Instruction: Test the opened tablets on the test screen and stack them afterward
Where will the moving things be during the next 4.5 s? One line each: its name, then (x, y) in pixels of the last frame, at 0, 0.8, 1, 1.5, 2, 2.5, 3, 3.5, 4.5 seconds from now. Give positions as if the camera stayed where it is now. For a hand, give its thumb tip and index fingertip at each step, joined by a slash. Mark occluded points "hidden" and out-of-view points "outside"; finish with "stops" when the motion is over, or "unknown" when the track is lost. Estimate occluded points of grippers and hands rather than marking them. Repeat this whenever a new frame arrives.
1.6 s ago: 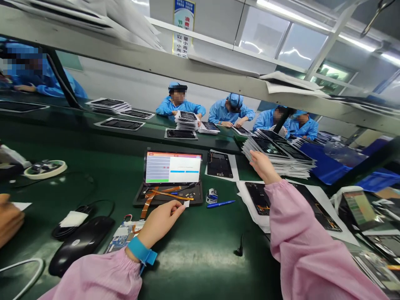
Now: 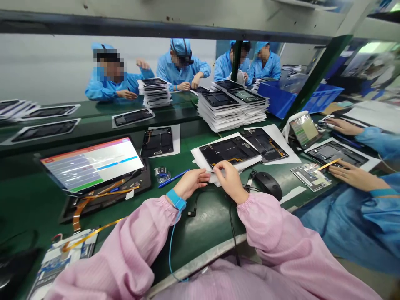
opened black tablet on white foam sheet: (228, 152) (230, 139) (221, 161) (203, 206) (188, 218) (184, 225) stops
orange test ribbon cable: (93, 234) (93, 234) (93, 234) (102, 230) hidden hidden hidden hidden hidden
left hand: (206, 169)/(209, 172) (201, 156)/(205, 151) (172, 187)/(183, 177) (83, 237)/(91, 228) (106, 225)/(115, 217) (117, 231)/(124, 229) (119, 230)/(127, 229) (122, 230)/(129, 229) (122, 231)/(128, 231)

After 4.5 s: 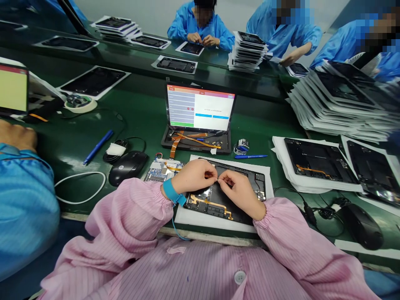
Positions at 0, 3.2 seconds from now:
left hand: (214, 178)/(216, 181) (308, 119)/(310, 119)
right hand: (221, 182)/(220, 184) (331, 121)/(323, 124)

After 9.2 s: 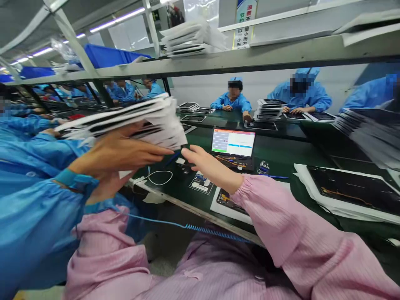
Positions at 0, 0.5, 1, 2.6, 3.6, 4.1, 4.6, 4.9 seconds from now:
black USB test cable: hidden (345, 236) (345, 236) (345, 236) (345, 236) (345, 236) (345, 236) (306, 217)

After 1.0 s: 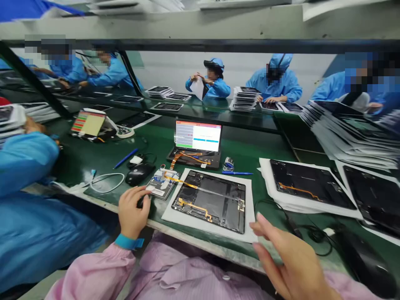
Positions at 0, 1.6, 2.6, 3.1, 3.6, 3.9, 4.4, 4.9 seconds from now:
black USB test cable: (291, 226) (291, 226) (291, 226) (291, 226) (291, 226) (263, 215) (259, 213) (257, 214)
left hand: (148, 197)/(151, 193) (188, 135)/(178, 131) (196, 137)/(173, 123) (231, 185)/(235, 176) (228, 178)/(225, 178) (217, 156)/(216, 148) (229, 179)/(228, 179) (231, 179)/(225, 181)
right hand: (260, 246)/(260, 218) (253, 200)/(251, 196) (252, 201)/(248, 198) (277, 207)/(272, 199) (281, 263)/(279, 262) (261, 216)/(256, 207) (256, 207)/(251, 205) (256, 208)/(250, 206)

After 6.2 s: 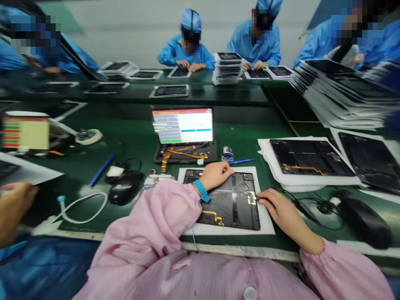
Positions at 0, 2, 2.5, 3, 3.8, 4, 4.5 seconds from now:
right hand: (260, 200)/(256, 199) (262, 213)/(262, 208) (262, 203)/(259, 202) (257, 200)/(255, 198) (256, 201)/(253, 197) stops

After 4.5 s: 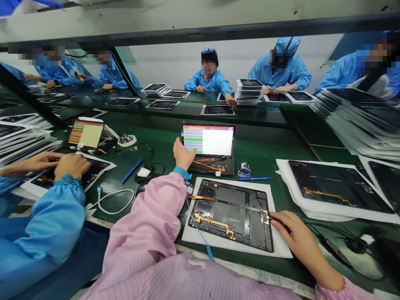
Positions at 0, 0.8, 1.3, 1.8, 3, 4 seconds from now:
black USB test cable: (279, 222) (297, 242) (293, 242) hidden (340, 264) (340, 264)
black earphone cable with angled plug: hidden hidden hidden (307, 234) (275, 217) (269, 217)
left hand: (196, 149)/(184, 137) (251, 185)/(242, 189) (251, 184)/(242, 190) (251, 185)/(241, 190) stops
right hand: (275, 222)/(269, 216) (293, 245)/(283, 227) (291, 243)/(285, 233) (304, 236)/(297, 222) (277, 214)/(276, 215) (269, 217)/(277, 227)

